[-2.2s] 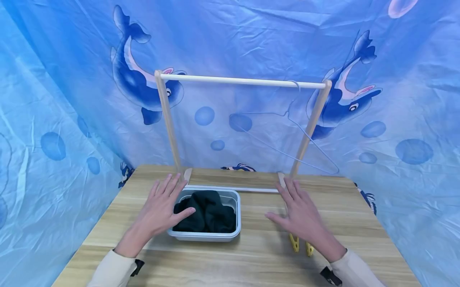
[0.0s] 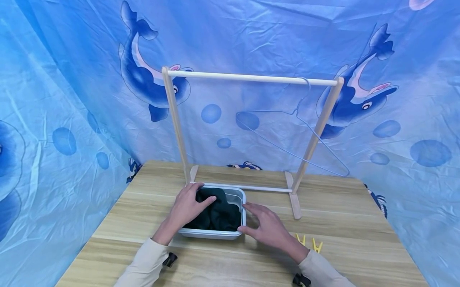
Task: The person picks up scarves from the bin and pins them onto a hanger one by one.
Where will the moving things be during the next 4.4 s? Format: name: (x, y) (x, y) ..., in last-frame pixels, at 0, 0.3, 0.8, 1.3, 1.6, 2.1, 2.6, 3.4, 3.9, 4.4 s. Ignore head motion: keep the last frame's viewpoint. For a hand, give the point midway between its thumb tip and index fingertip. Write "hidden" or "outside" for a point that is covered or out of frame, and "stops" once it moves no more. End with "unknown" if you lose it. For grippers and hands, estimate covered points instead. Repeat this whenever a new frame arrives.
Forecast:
dark green scarf: (214, 212) (214, 212) (216, 212) (216, 211) (216, 211) (214, 209) (213, 207) (209, 201) (208, 195) (208, 189)
left hand: (204, 192) (206, 194) (206, 194) (203, 196) (203, 194) (202, 188) (199, 186) (192, 175) (188, 167) (186, 162)
right hand: (237, 218) (236, 217) (237, 217) (237, 218) (237, 218) (237, 218) (236, 217) (237, 217) (240, 215) (254, 200)

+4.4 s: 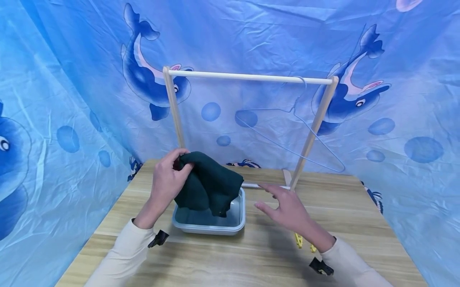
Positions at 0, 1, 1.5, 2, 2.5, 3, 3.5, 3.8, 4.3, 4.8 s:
dark green scarf: (208, 184) (209, 182) (213, 183) (217, 185) (217, 186) (217, 184) (218, 183) (221, 179) (222, 180) (225, 180)
light blue wire hanger: (291, 129) (291, 129) (291, 129) (293, 130) (297, 127) (297, 124) (302, 115) (296, 119) (276, 131) (262, 142)
left hand: (187, 158) (188, 153) (193, 154) (197, 155) (198, 157) (196, 153) (199, 150) (198, 145) (199, 142) (201, 142)
right hand: (253, 195) (311, 138) (312, 135) (317, 135) (322, 128) (324, 125) (332, 118) (328, 120) (308, 132) (291, 143)

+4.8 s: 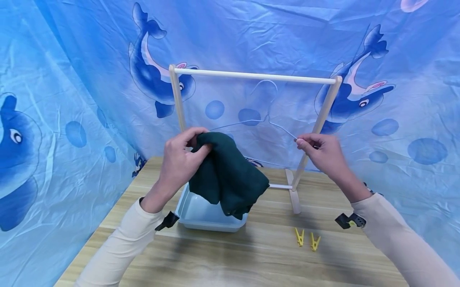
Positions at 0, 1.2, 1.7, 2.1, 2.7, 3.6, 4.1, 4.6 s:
dark green scarf: (228, 175) (232, 167) (235, 169) (233, 175) (231, 177) (237, 178) (238, 181) (237, 188)
light blue wire hanger: (265, 140) (247, 152) (243, 155) (240, 158) (237, 158) (234, 158) stops
left hand: (205, 138) (209, 129) (215, 134) (216, 141) (219, 147) (228, 153) (231, 152) (223, 152)
right hand: (294, 141) (273, 156) (270, 161) (267, 164) stops

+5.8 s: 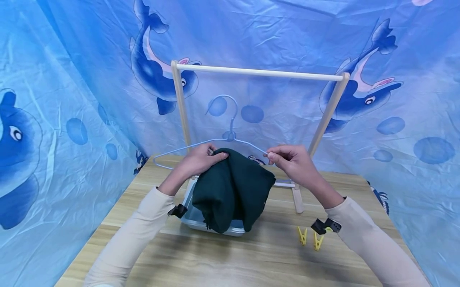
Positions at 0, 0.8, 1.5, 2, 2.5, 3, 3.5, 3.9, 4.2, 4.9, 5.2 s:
left hand: (216, 156) (222, 161) (213, 158) (205, 165) (204, 169) (200, 172) (189, 162) stops

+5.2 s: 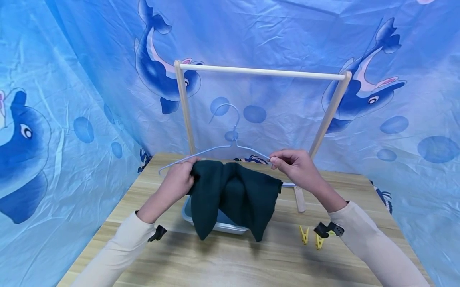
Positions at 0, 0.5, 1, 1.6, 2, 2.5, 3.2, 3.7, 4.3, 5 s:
dark green scarf: (234, 195) (233, 200) (234, 201) (234, 196) (233, 196) (232, 194) (232, 190) (232, 187) (228, 187) (226, 188)
left hand: (191, 165) (189, 167) (190, 173) (191, 181) (199, 180) (199, 169) (208, 171) (209, 163) (194, 162) (190, 166)

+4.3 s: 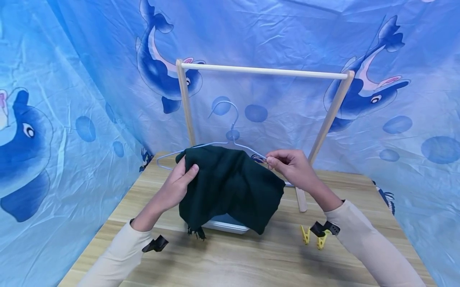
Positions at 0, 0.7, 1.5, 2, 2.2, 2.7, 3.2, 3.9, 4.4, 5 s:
dark green scarf: (229, 186) (227, 187) (224, 196) (226, 197) (227, 197) (228, 199) (226, 196) (227, 193) (228, 197) (230, 195)
left hand: (195, 161) (191, 165) (175, 173) (170, 176) (191, 182) (249, 183) (244, 171) (242, 164) (243, 178) (232, 175)
right hand: (264, 161) (263, 161) (263, 158) (263, 158) (262, 157) (261, 157) (258, 160) (259, 157) (261, 152) (264, 151)

